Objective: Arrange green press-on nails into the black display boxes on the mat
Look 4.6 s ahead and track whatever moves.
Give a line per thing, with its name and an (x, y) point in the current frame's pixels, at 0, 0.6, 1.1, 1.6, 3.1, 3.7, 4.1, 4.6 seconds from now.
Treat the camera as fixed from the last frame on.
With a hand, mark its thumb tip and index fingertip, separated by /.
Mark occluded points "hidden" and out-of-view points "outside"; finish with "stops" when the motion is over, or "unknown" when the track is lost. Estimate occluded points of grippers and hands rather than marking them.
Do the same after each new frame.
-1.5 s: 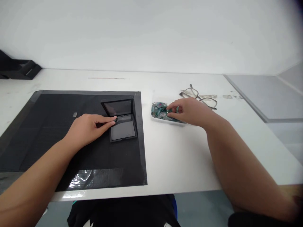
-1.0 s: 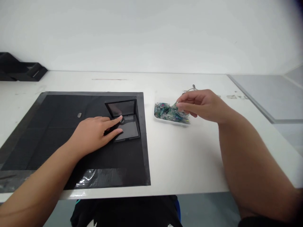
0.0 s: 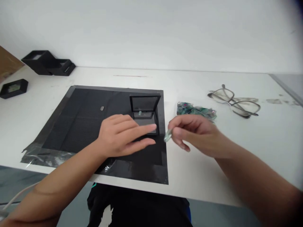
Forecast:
green press-on nail: (168, 136) (151, 145) (154, 125) (152, 123) (139, 116) (141, 114) stops
left hand: (149, 137)/(152, 125) (151, 142)/(148, 142) (143, 127)/(145, 118) (139, 126)/(138, 115) (137, 129)/(137, 113) (143, 129)/(142, 125) (148, 147)/(149, 138) (147, 143)/(149, 138)
right hand: (174, 130)/(171, 135) (152, 147)/(151, 144) (153, 131)/(150, 123) (151, 128)/(150, 121) (142, 123)/(141, 114) (209, 108)/(210, 107) (194, 115)/(193, 110) (198, 111)/(194, 110)

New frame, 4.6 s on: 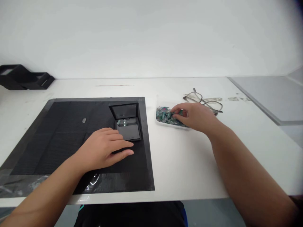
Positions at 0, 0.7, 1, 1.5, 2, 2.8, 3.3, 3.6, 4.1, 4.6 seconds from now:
green press-on nail: hidden (179, 109) (183, 107) (179, 126) (175, 147) (133, 149) (131, 151) (130, 150) (132, 136) (130, 125)
left hand: (130, 151)/(132, 146) (130, 150)/(132, 145) (129, 150)/(131, 145) (130, 158)/(134, 150) (130, 154)/(133, 149) (135, 154)/(137, 152) (134, 153)/(134, 154) (132, 152)/(131, 154) (126, 144)/(124, 132) (122, 135)/(120, 125)
right hand: (176, 115)/(173, 114) (181, 108)/(175, 108) (182, 106)/(182, 106) (181, 125)/(181, 122) (176, 143)/(178, 141) (139, 149)/(130, 148) (136, 158)/(129, 150) (136, 156)/(129, 148) (133, 140)/(131, 134) (132, 127)/(130, 122)

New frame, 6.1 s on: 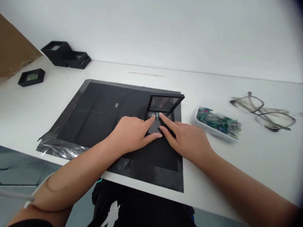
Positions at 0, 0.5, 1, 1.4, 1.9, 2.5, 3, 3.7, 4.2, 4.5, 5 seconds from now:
green press-on nail: hidden hidden hidden hidden hidden hidden hidden (195, 154) (181, 154) (182, 153) (184, 150)
left hand: (159, 134)/(153, 116) (158, 134)/(156, 115) (170, 148)/(169, 138) (168, 149)/(168, 140) (168, 148)/(167, 140) (167, 149)/(167, 141) (168, 151)/(170, 144) (185, 155)/(193, 141) (172, 147)/(185, 147) (173, 146)/(188, 144) (176, 145)/(186, 142)
right hand: (163, 127)/(161, 115) (169, 130)/(167, 116) (223, 125)/(220, 122) (217, 123)/(212, 122) (216, 123)/(213, 124) (212, 122)/(207, 120) (222, 117)/(219, 115) (195, 157)/(192, 152) (179, 160)/(174, 152) (178, 159)/(179, 148) (179, 158)/(181, 147)

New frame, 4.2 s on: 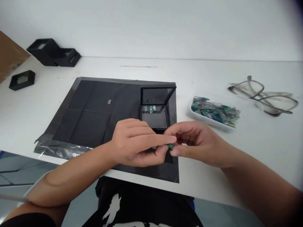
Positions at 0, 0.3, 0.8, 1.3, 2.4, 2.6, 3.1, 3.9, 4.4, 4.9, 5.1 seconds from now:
green press-on nail: (170, 146) (171, 146) (173, 142) (171, 142) (163, 115) (162, 114) (159, 113) (158, 112) (156, 109) stops
green press-on nail: hidden hidden hidden hidden (164, 151) (159, 142) (157, 138) (156, 144) (159, 144) (157, 142) (157, 144)
left hand: (162, 140)/(173, 139) (162, 139)/(176, 136) (165, 138)/(175, 134) (162, 138)/(174, 136) (154, 138)/(166, 142) (150, 133)/(161, 137) (147, 128)/(157, 132) (148, 136)/(155, 136) (153, 138)/(156, 138) (151, 135)/(153, 138) (150, 137)/(152, 141)
right hand: (168, 152)/(164, 145) (167, 152)/(168, 141) (168, 151)/(171, 140) (169, 149)/(167, 141) (166, 118)/(166, 118) (167, 114)/(167, 117) (166, 112)/(160, 114) (160, 113)/(160, 111) (161, 109)/(160, 110) (159, 111)/(160, 106) (157, 111)/(158, 107)

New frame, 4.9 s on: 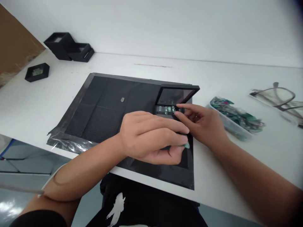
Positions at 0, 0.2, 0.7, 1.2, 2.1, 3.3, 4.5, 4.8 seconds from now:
green press-on nail: (173, 109) (172, 110) (173, 110) (174, 113) (171, 114) (172, 116) (173, 110) (173, 110)
green press-on nail: (187, 146) (187, 149) (186, 147) (187, 147) (187, 146) (189, 146) (185, 132) (182, 128)
left hand: (178, 138)/(181, 142) (178, 140)/(180, 145) (176, 139)/(180, 144) (176, 138)/(184, 144) (177, 137)/(182, 142) (178, 137)/(185, 142) (174, 131)/(179, 136) (172, 126)/(177, 131)
right hand: (176, 112)/(176, 107) (173, 113)/(173, 108) (176, 113)/(174, 111) (181, 110)/(176, 108) (179, 114)/(172, 113) (179, 119)/(171, 120) (176, 112)/(178, 112) (180, 121)/(177, 118)

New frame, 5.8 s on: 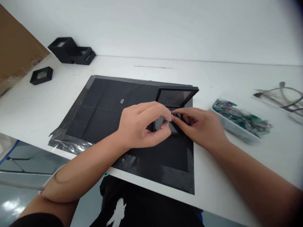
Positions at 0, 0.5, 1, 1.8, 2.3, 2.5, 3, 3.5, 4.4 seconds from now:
green press-on nail: (166, 123) (165, 123) (168, 124) (177, 122) (197, 107) (184, 107) (181, 109) (179, 112) (172, 111)
left hand: (161, 122)/(167, 121) (161, 122)/(167, 121) (164, 121)/(168, 125) (175, 126)/(171, 129) (176, 122)/(177, 121) (175, 120)/(179, 119) (173, 116)/(176, 111) (164, 107)/(172, 100) (168, 113)/(170, 111)
right hand: (173, 117)/(172, 114) (175, 115)/(177, 114) (177, 115)/(174, 105) (176, 126)/(174, 118) (195, 110)/(194, 107) (184, 111)/(186, 107) (181, 113)/(184, 112) (181, 112)/(183, 113) (179, 117)/(173, 112)

